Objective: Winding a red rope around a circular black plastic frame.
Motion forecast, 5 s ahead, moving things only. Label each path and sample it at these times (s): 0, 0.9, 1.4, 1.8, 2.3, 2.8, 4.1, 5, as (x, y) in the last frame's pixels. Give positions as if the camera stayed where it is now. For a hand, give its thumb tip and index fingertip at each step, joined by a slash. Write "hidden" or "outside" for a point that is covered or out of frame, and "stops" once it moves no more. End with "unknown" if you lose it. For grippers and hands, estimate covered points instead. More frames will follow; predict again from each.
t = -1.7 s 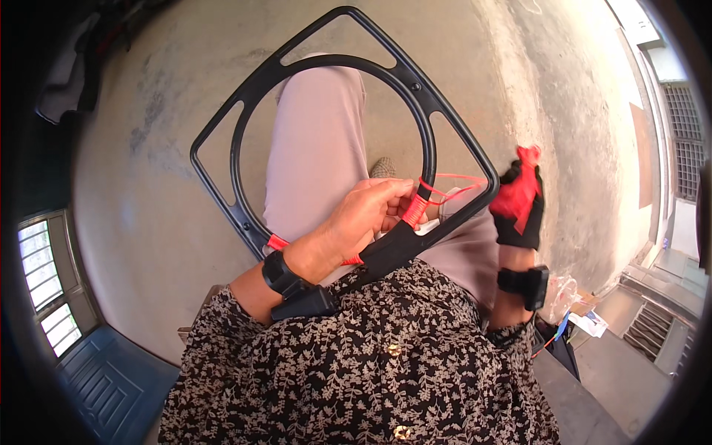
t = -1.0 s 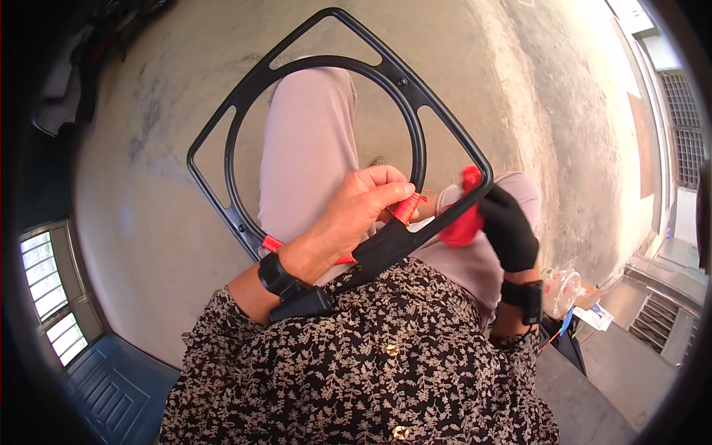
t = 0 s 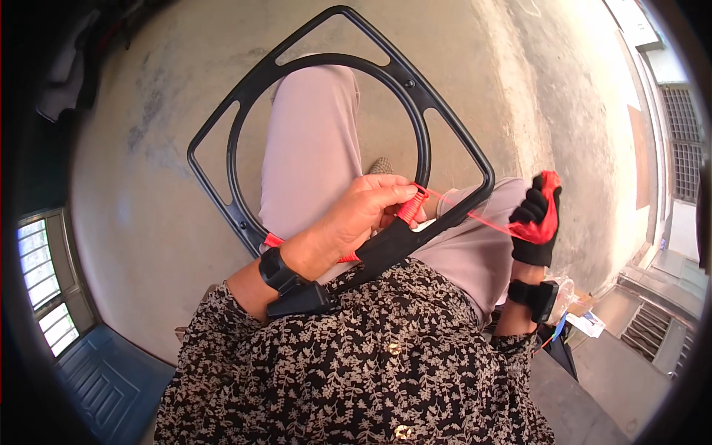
bundle of red rope: (541, 214) (427, 182) (517, 184) (528, 222) (430, 182) (462, 148) (521, 202) (415, 186)
left hand: (412, 187)/(422, 198) (413, 181)/(428, 188) (408, 180)/(428, 198) (414, 177)/(418, 189) (425, 193)/(430, 199) (417, 181)/(433, 200) (397, 194)/(399, 207) (397, 178)/(418, 195)
right hand: (557, 189)/(543, 183) (443, 151)/(403, 150) (537, 161)/(516, 149) (546, 200)/(522, 196) (449, 166)/(432, 149) (494, 129)/(465, 125) (552, 189)/(529, 176) (431, 160)/(407, 141)

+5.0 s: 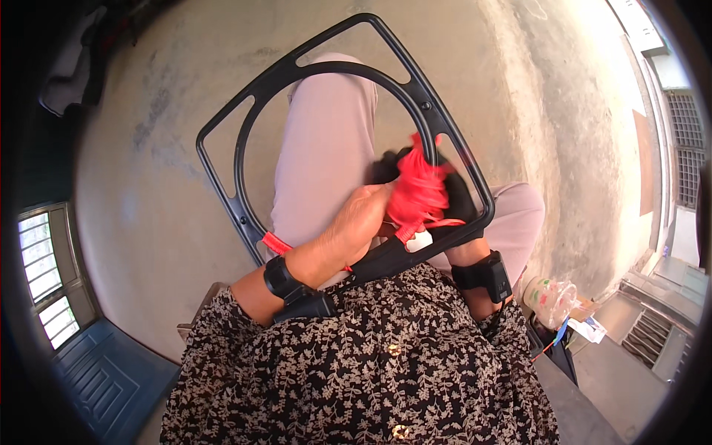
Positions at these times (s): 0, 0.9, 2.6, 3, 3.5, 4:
bundle of red rope: (418, 189) (468, 225) (505, 212) (420, 195) (481, 159) (543, 238)
left hand: (400, 180)/(421, 198) (409, 200)/(410, 208) (415, 197)/(414, 207) (421, 200)/(424, 210) (403, 184)/(422, 211) (412, 193)/(416, 204)
right hand: (434, 164)/(410, 144) (481, 206)/(463, 195) (512, 211)/(507, 195) (436, 181)/(414, 161) (506, 163)/(486, 149) (557, 219)/(542, 213)

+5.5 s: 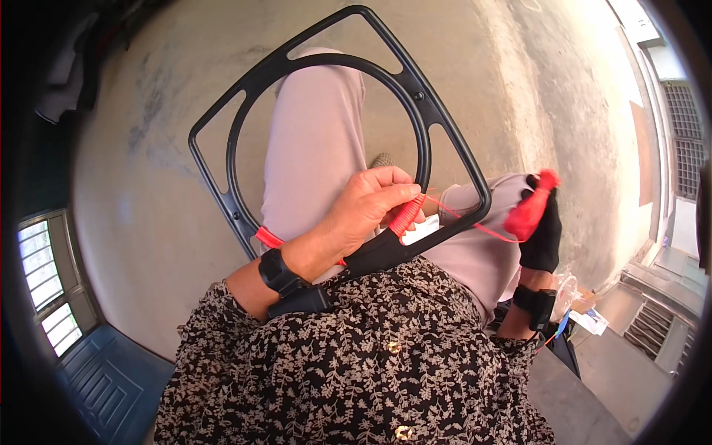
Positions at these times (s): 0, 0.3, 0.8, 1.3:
bundle of red rope: (531, 209) (443, 199) (428, 190) (400, 169)
left hand: (416, 189)/(420, 196) (412, 192)/(414, 201) (407, 187)/(422, 199) (396, 174)/(418, 192)
right hand: (548, 193)/(532, 180) (454, 190)/(441, 168) (415, 195)/(408, 158) (421, 161)/(411, 134)

